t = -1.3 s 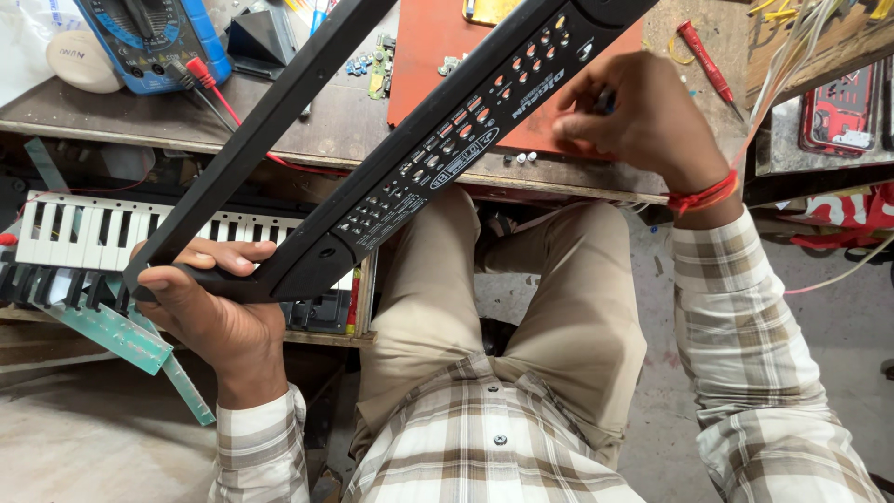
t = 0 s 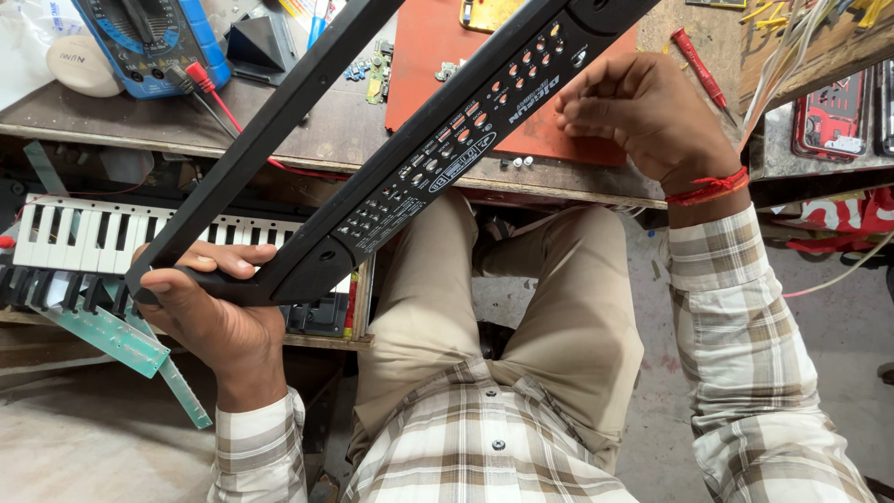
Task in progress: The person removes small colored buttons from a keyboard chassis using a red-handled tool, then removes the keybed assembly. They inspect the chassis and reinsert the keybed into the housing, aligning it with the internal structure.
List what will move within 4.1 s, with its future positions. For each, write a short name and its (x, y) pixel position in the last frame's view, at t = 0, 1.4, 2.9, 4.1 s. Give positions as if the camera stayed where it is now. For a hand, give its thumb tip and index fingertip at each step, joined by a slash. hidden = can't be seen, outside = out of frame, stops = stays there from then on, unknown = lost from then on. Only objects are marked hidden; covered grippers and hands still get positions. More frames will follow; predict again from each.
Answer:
black keyboard chassis: (440, 147) (434, 147) (424, 137) (400, 123)
left hand: (148, 281)/(212, 271) (148, 277)/(207, 265) (131, 273)/(201, 263) (102, 277)/(177, 268)
right hand: (576, 108)/(572, 99) (529, 161)/(525, 161) (512, 136)/(527, 134) (477, 152)/(488, 146)

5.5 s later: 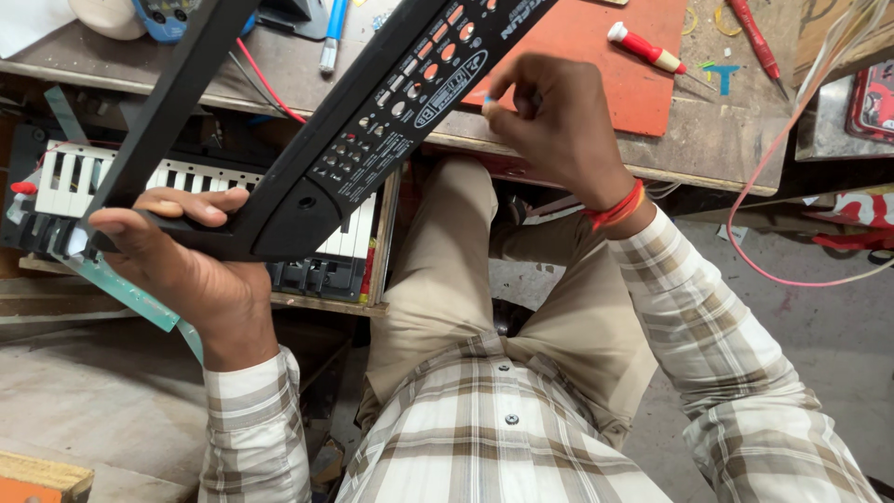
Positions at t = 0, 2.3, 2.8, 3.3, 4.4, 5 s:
black keyboard chassis: (412, 77) (408, 78) (409, 79) (408, 87) (577, 75) (548, 108)
red screwdriver with white cap: (652, 53) (652, 53) (652, 53) (652, 53) (836, 134) (790, 167)
left hand: (107, 228)/(184, 220) (104, 236)/(172, 233) (107, 233)/(174, 233) (110, 242)/(171, 235) (284, 212)/(308, 161) (348, 259)/(349, 223)

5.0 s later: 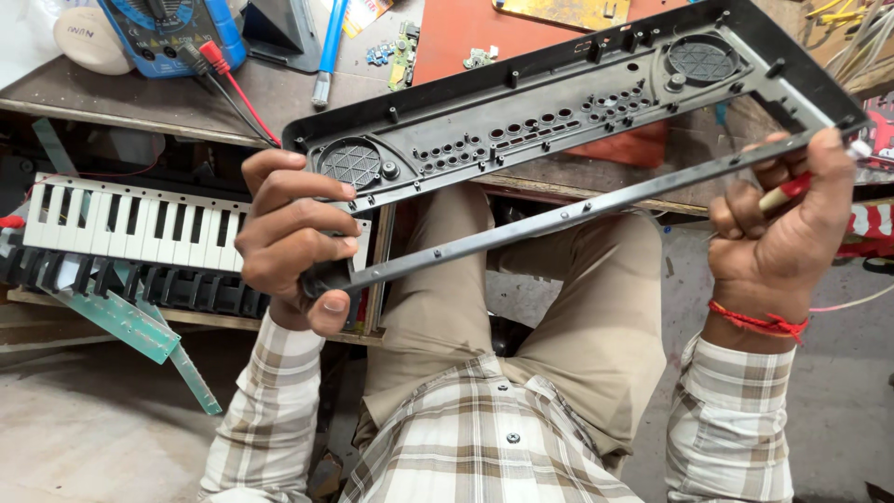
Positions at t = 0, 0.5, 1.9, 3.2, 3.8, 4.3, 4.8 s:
black keyboard chassis: (545, 133) (548, 133) (556, 100) (537, 106) (544, 100) (559, 110) (567, 112)
red screwdriver with white cap: (788, 190) (793, 221) (841, 161) (856, 188) (843, 182) (817, 212) hidden
left hand: (344, 294)/(345, 250) (332, 273)/(310, 187) (429, 234)/(320, 126) (407, 247)/(304, 148) (416, 231)/(304, 125) (429, 234)/(318, 135) (437, 234)/(333, 143)
right hand: (838, 146)/(776, 165) (810, 187)/(770, 183) (867, 186)/(818, 143) (840, 234)/(874, 167) (844, 207)/(863, 142) (815, 213)/(816, 149) unknown

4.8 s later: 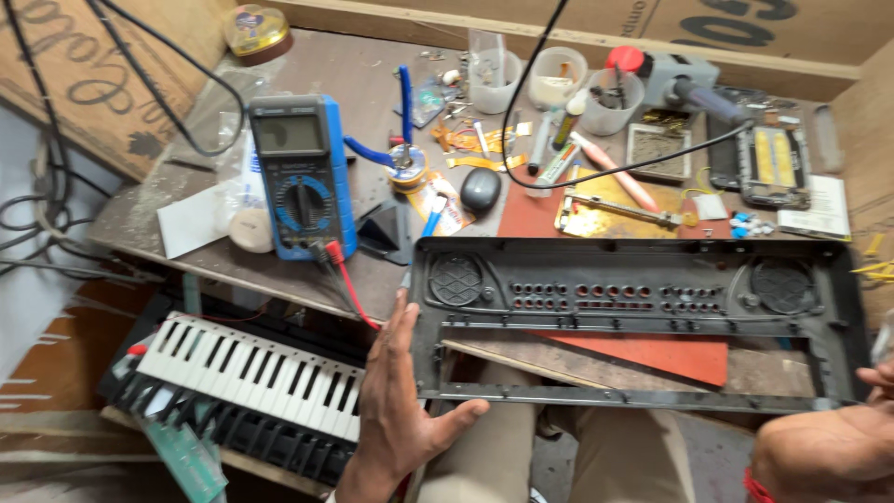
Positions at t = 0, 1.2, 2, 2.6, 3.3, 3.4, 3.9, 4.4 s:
black keyboard chassis: (622, 307) (601, 299) stops
left hand: (486, 406)/(404, 308) (454, 387)/(375, 289) (451, 379)/(370, 289) (450, 380)/(372, 289) (449, 380)/(371, 289) (449, 379)/(372, 288) (448, 378)/(370, 287) (462, 389)/(373, 282)

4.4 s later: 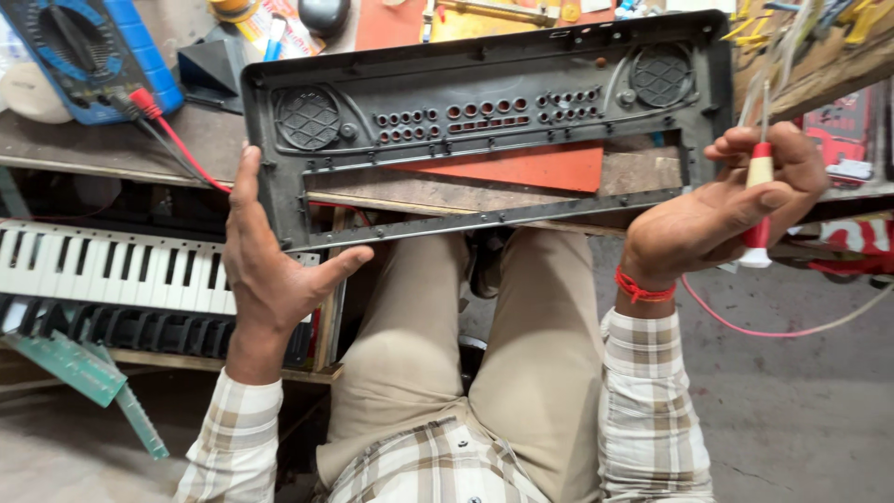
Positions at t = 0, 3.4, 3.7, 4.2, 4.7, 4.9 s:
black keyboard chassis: (489, 126) (509, 94) (491, 99) (471, 114) stops
red screwdriver with white cap: (760, 182) (695, 216) (659, 210) (377, 301) (369, 276) (369, 288)
white keybed: (123, 270) (123, 270) (123, 270) (123, 270) (146, 275) (140, 289)
left hand: (372, 254)/(245, 153) (417, 386)/(407, 368) (328, 332)/(301, 328) (260, 340)/(250, 337) (258, 330)/(234, 325) (287, 336)/(237, 324)
right hand: (781, 199)/(776, 140) (636, 183)/(635, 163) (610, 205)/(612, 190) (351, 339)/(335, 258) (357, 311)/(337, 223) (347, 338)/(332, 237)

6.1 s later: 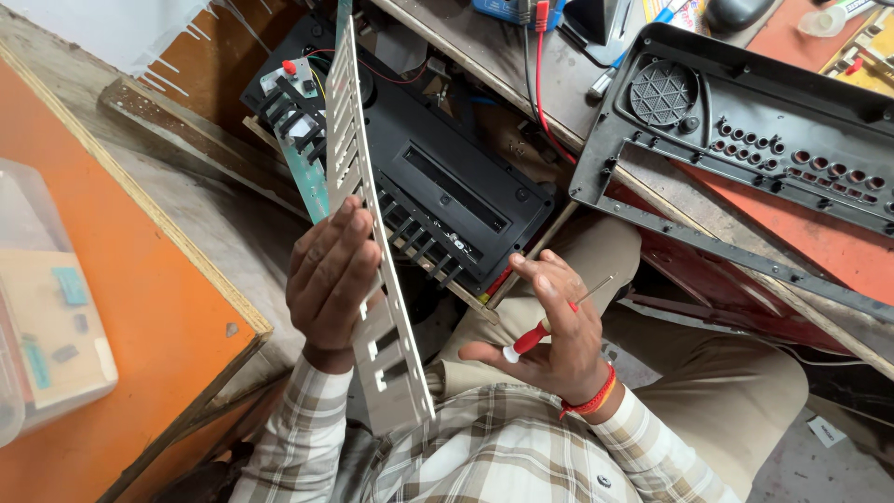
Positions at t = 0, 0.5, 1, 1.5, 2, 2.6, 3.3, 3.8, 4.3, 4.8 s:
red screwdriver with white cap: (545, 327) (607, 350) (755, 402) (849, 392) (876, 412) outside (880, 383) (855, 373) (884, 381) (862, 371)
white keybed: (366, 224) (411, 225) (503, 247) (705, 254) (772, 266) (803, 280) (799, 269) (779, 267) (795, 261) (789, 259)
left hand: (378, 263)/(370, 248) (379, 371)/(335, 387) (447, 259)/(440, 199) (642, 239)/(657, 200) (616, 262)/(574, 143) (590, 295)/(601, 225) (599, 281)/(611, 227) (587, 254)/(596, 185) (592, 270)/(577, 164) (597, 270)/(586, 172)
right hand: (461, 356)/(537, 277) (506, 327)/(633, 308) (664, 316)/(809, 345) (833, 334)/(828, 331) (892, 364)/(875, 354) (877, 362)/(886, 351) (835, 334)/(846, 344) (821, 337)/(828, 346) (836, 330)/(853, 339) (837, 333)/(842, 332)

